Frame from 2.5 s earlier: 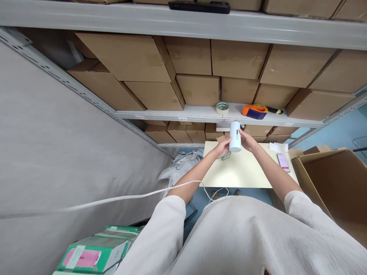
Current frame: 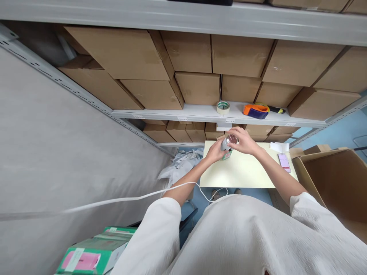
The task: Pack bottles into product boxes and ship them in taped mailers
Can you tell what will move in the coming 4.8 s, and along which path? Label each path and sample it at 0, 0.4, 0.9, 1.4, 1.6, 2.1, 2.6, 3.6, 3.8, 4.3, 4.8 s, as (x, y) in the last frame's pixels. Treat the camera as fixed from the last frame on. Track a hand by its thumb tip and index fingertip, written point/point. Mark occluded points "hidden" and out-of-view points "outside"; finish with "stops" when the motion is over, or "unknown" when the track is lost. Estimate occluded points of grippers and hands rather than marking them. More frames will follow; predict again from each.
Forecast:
bottle lid with shiny top: (231, 140) (230, 139) (235, 130) (236, 130) (233, 133) (233, 136) (234, 140) (230, 132) (231, 133) (233, 134) (234, 135)
left hand: (228, 152)/(228, 138) (229, 150)/(228, 138) (228, 152)/(227, 139) (230, 151)/(227, 139) (230, 150)/(228, 136) (232, 152)/(231, 139) (234, 156)/(234, 144) (233, 150)/(230, 139) (232, 151)/(230, 140) stops
right hand: (228, 144)/(224, 132) (229, 145)/(223, 135) (235, 133)/(234, 127) (237, 132)/(235, 128) (232, 138)/(232, 130) (232, 144)/(229, 132) (235, 147)/(229, 135) (238, 132)/(233, 130) (237, 134)/(234, 128) (233, 139)/(231, 126) (232, 144)/(229, 128)

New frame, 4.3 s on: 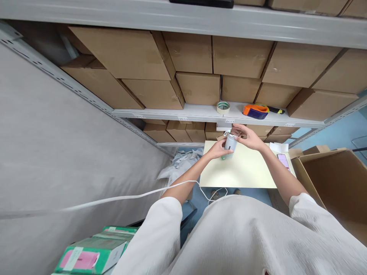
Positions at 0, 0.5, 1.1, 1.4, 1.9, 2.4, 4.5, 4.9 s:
bottle lid with shiny top: (233, 134) (234, 134) (231, 134) (231, 134) (232, 132) (236, 131) hidden (227, 149)
left hand: (234, 152)/(232, 141) (233, 152)/(232, 141) (230, 149)/(228, 136) (229, 149)/(227, 136) (229, 147)/(226, 133) (226, 152)/(225, 144) (221, 153)/(223, 140) (223, 152)/(223, 141)

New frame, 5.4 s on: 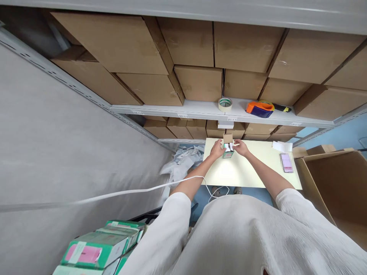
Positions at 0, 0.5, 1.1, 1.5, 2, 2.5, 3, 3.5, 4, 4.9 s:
green and white product box: (228, 151) (229, 151) (228, 151) (228, 151) (229, 150) (222, 148) (213, 143) stops
left hand: (225, 149)/(223, 141) (223, 147)/(225, 145) (227, 153)/(226, 146) (226, 151)/(226, 147) (224, 154)/(227, 147) (216, 151)/(219, 145) (206, 148)/(209, 141) (206, 146)/(209, 140) (216, 141)/(220, 137) (243, 140)/(247, 137)
right hand: (233, 147)/(233, 142) (236, 148)/(233, 144) (233, 151)/(232, 146) (233, 150)/(232, 147) (233, 154)/(231, 148) (225, 150)/(223, 146) (214, 145)/(212, 142) (214, 145)/(212, 140) (242, 134)/(240, 130) (263, 118)/(262, 112)

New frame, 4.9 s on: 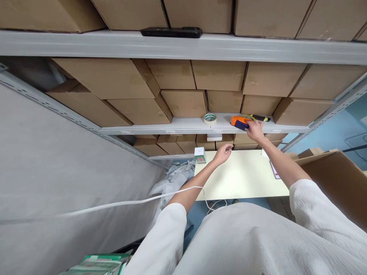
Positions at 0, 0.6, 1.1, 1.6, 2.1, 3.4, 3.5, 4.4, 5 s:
orange and blue tape dispenser: (242, 123) (251, 156) (262, 175) (270, 179) stops
left hand: (230, 150)/(233, 147) (232, 163)/(235, 162) (238, 171)/(241, 170) (250, 172)/(253, 171) (257, 174)/(259, 174) (236, 174)/(238, 173) (233, 175)/(235, 173) (208, 242)/(206, 235) outside
right hand: (246, 128)/(244, 123) (253, 164)/(253, 159) (263, 182)/(264, 179) (269, 184)/(270, 182) (271, 185)/(271, 184) (248, 172)/(246, 170) (244, 170)/(242, 169) (212, 220)/(210, 220) outside

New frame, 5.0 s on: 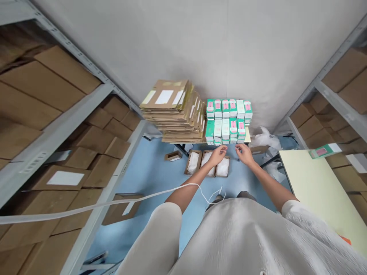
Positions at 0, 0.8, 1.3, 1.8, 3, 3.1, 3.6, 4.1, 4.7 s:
brown cardboard mailer with white labels: (164, 94) (164, 94) (164, 96) (168, 98) (200, 92) (209, 95) (261, 134) (299, 170) (310, 178)
left hand: (226, 152)/(228, 149) (189, 131)/(190, 127) (160, 109)/(160, 103) (156, 105)/(152, 98) (180, 109)/(184, 104) (189, 112)/(193, 107) (247, 143)/(251, 137) (282, 172)/(288, 172) (299, 170)/(303, 172)
right hand: (237, 149)/(235, 148) (200, 124)/(199, 124) (175, 106)/(177, 103) (173, 104)/(177, 100) (211, 111)/(213, 103) (219, 115)/(223, 107) (275, 153)/(279, 146) (318, 193)/(321, 187) (337, 200)/(339, 197)

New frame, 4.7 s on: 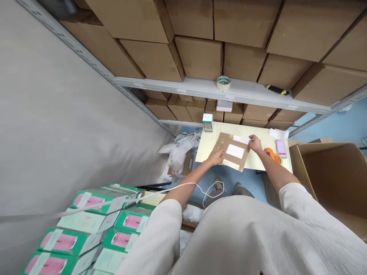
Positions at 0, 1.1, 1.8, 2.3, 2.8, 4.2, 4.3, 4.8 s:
brown cardboard mailer with white labels: (231, 150) (233, 145) (234, 145) (240, 135) stops
left hand: (222, 157)/(225, 153) (225, 152)/(224, 146) (223, 145)/(221, 140) (226, 133)/(224, 129) (226, 126)/(226, 124) (227, 129)/(227, 126) stops
right hand: (250, 142)/(248, 138) (243, 153)/(244, 146) unknown

